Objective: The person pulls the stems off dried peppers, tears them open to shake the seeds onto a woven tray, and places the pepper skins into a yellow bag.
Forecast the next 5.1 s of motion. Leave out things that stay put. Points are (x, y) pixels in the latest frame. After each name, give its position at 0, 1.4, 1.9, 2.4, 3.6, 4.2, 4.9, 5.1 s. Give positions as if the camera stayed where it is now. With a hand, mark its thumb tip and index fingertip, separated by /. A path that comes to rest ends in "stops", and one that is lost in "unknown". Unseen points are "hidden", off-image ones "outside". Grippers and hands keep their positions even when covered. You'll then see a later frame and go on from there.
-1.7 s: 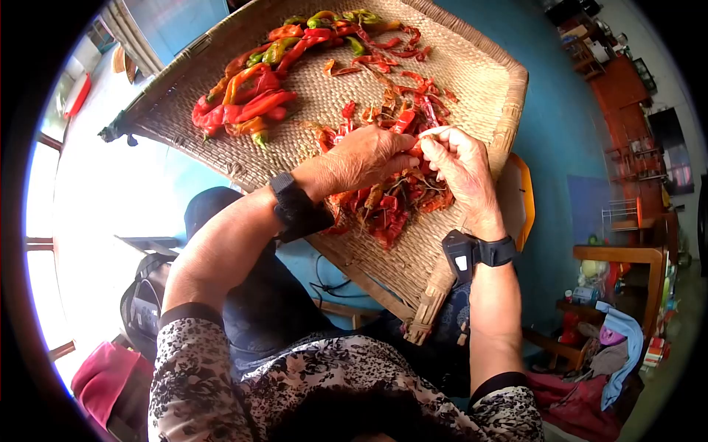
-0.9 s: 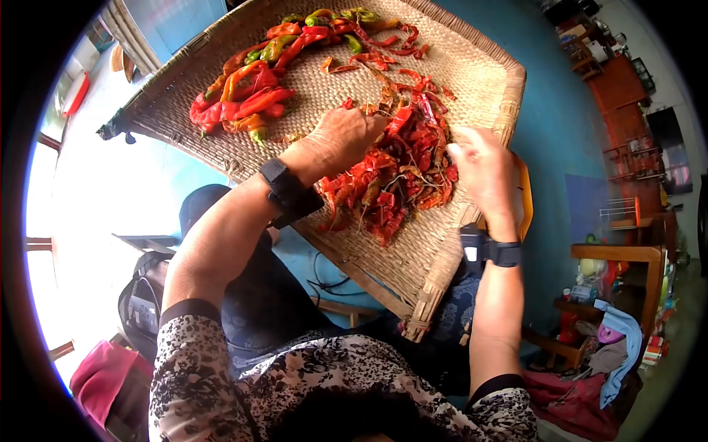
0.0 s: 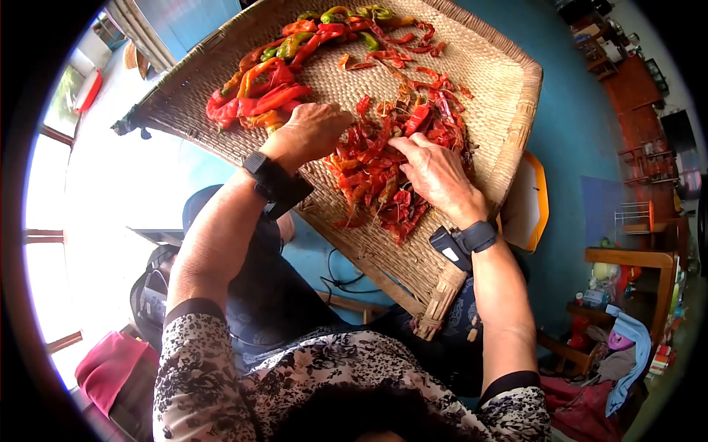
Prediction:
broad red pepper skin: hidden (440, 145) (536, 124) hidden hidden hidden hidden hidden
left hand: (333, 132)/(343, 118) (429, 137)/(434, 124) (379, 161)/(374, 152) (371, 156)/(376, 148) (438, 151)/(430, 150) (388, 155)/(387, 143) (401, 145)/(399, 137) (377, 156)/(369, 145)
right hand: (410, 155)/(397, 140) (458, 149)/(463, 131) (532, 127)/(537, 129) (427, 158)/(423, 148) (440, 143)/(440, 130) (558, 163)/(566, 153) (423, 148)/(424, 147) (435, 151)/(438, 144)

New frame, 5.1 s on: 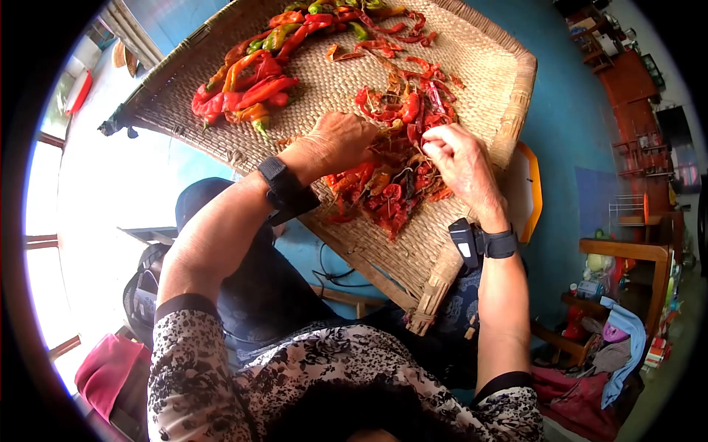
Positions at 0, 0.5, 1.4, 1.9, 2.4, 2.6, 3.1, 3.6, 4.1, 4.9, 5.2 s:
slender orange-red dried pepper: hidden (420, 130) (516, 70) (514, 83) (511, 95) (518, 96) (578, 157) hidden hidden hidden hidden
left hand: (366, 148)/(358, 136) (406, 125)/(409, 101) (490, 253)/(488, 213) (470, 241)/(468, 239) (488, 272)/(484, 230) (465, 266)/(470, 233) (394, 59)/(383, 47) (422, 41)/(409, 23) (430, 57)/(422, 46) (401, 122)/(396, 117) (400, 106)/(397, 106)
right hand: (426, 142)/(429, 135) (427, 131)/(435, 136) (509, 84)/(504, 96) (429, 101)/(432, 105) (520, 98)/(515, 108) (527, 100)/(518, 108) (574, 157)/(570, 157) (535, 142)/(539, 133) (495, 129)/(496, 119) (481, 111)/(474, 101) (548, 139)/(553, 132)

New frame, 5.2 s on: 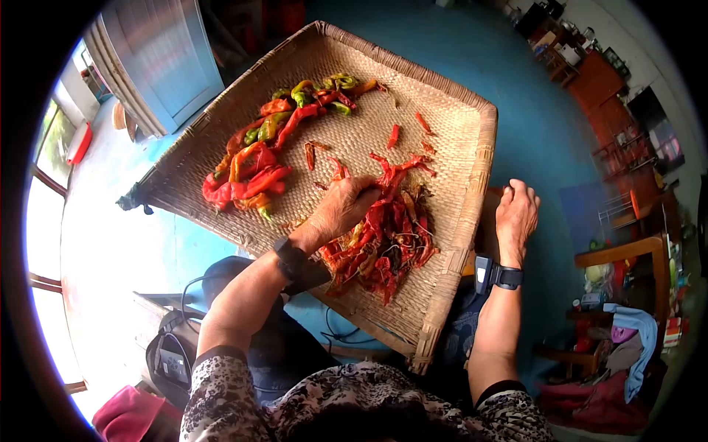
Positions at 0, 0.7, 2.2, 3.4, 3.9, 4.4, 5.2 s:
red dried pepper piece: hidden hidden hidden (403, 200) (508, 169) hidden hidden
left hand: (378, 190)/(376, 188) (385, 189)/(384, 176) (380, 184)/(383, 186) (405, 208)/(397, 208) (332, 165)/(331, 148) (382, 202)/(388, 198) (335, 190)/(342, 185)
right hand: (510, 187)/(513, 179) (490, 178)/(486, 186) (504, 192)/(510, 180) (407, 217)/(410, 195) (496, 175)/(491, 181) (459, 189)/(462, 181) (519, 185)/(530, 176)

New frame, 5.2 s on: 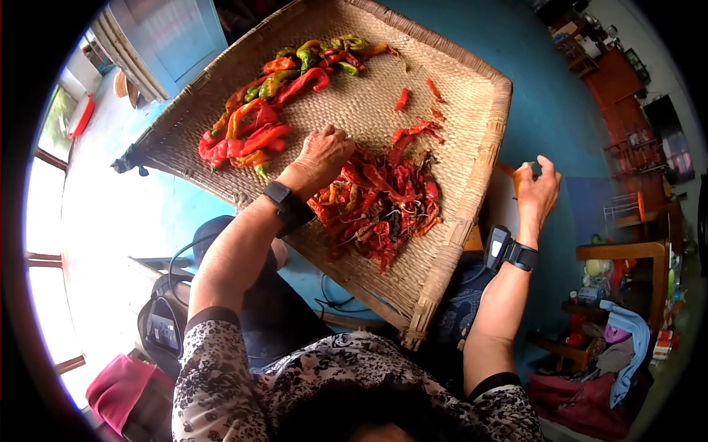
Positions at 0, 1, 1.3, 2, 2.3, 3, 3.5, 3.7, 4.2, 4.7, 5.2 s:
small thin red dried pepper: (435, 90) (435, 90) (435, 90) (435, 90) (435, 90) (435, 90) (435, 90) (435, 90) (435, 90) (428, 85) (391, 88)
curved red dried pepper: hidden hidden hidden (396, 138) (414, 146) hidden hidden hidden hidden hidden hidden
left hand: (337, 150)/(344, 146) (381, 187)/(393, 178) (398, 165)/(399, 156) (393, 149)/(393, 130) (413, 163)/(415, 154) (396, 205)/(404, 193) (369, 163)/(374, 155) (383, 172)/(387, 167) (412, 234)/(428, 215) (386, 212)/(389, 207) (381, 211)/(387, 204)
right hand: (531, 162)/(542, 155) (525, 166)/(531, 160) (428, 167)/(429, 145) (539, 170)/(549, 162) (418, 177)/(419, 162) (454, 169)/(460, 161) (422, 188)/(418, 165) (468, 169)/(472, 146) (446, 177)/(447, 160) (429, 94)/(431, 84) (391, 112)/(394, 98)

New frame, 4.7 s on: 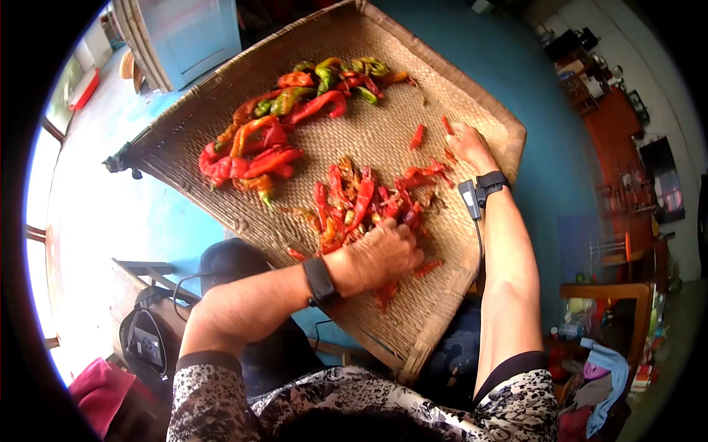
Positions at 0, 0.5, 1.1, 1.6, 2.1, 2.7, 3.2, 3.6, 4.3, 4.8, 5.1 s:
orange dried pepper: hidden hidden (405, 260) (405, 260) (405, 260) (405, 260) (405, 260) (405, 260) (405, 260) (417, 259) (430, 261)
long red dried pepper: hidden hidden hidden hidden hidden hidden hidden hidden hidden (375, 232) (415, 244)
short red dried pepper: (417, 136) (410, 143) (404, 222) hidden hidden hidden hidden hidden hidden hidden hidden
small thin red dried pepper: (447, 125) (410, 123) (415, 208) hidden hidden hidden hidden hidden hidden hidden hidden
left hand: (396, 258)/(400, 253) (391, 258)/(397, 251) (378, 218)/(390, 198) (427, 209)/(427, 200) (394, 261)/(409, 248) (447, 312)/(458, 279) (459, 313)/(456, 291) (471, 299)/(469, 266) (375, 185)/(372, 153) (406, 208)/(404, 203) (426, 203)/(425, 204)
right hand: (446, 135)/(449, 123) (406, 149)/(410, 133) (414, 231)/(414, 208) (424, 221)/(426, 208) (534, 208)/(530, 202) (545, 201)/(562, 194) (470, 192)/(476, 178) (446, 174)/(452, 165) (421, 237)/(418, 229) (430, 238)/(426, 232) (431, 226)/(428, 221)

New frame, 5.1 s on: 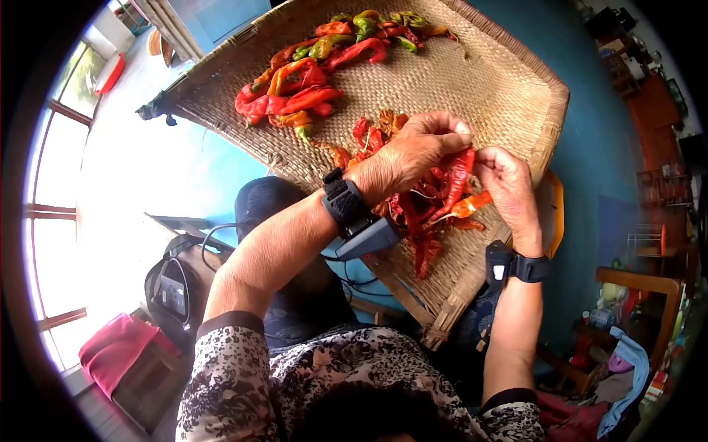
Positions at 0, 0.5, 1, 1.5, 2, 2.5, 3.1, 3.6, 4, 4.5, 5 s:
orange dried pepper: (471, 204) (529, 179) (558, 200) (467, 159) (565, 161) hidden hidden hidden hidden hidden hidden
long red dried pepper: (457, 179) (448, 165) (448, 162) (439, 192) (449, 162) (460, 159) (569, 181) hidden hidden hidden hidden
small red pepper piece: hidden hidden hidden hidden hidden hidden hidden hidden (459, 154) (487, 142) (580, 191)
left hand: (468, 132)/(467, 136) (465, 136)/(464, 137) (458, 130)/(457, 132) (460, 166)/(466, 155) (455, 133)/(460, 121) (461, 139)/(466, 130) (433, 165)/(441, 146) (444, 158)/(445, 150) (449, 156)/(451, 150) (450, 139)/(450, 135) (449, 184)/(449, 161)
right hand: (474, 162)/(470, 157) (552, 144)/(552, 139) (580, 180)/(588, 175) (474, 124)/(475, 124) (573, 172)/(572, 169) (460, 165)/(466, 156) (568, 181)/(569, 177) (450, 174)/(454, 148) (460, 164)/(462, 158) (522, 157)/(520, 151) (594, 191)/(608, 185)

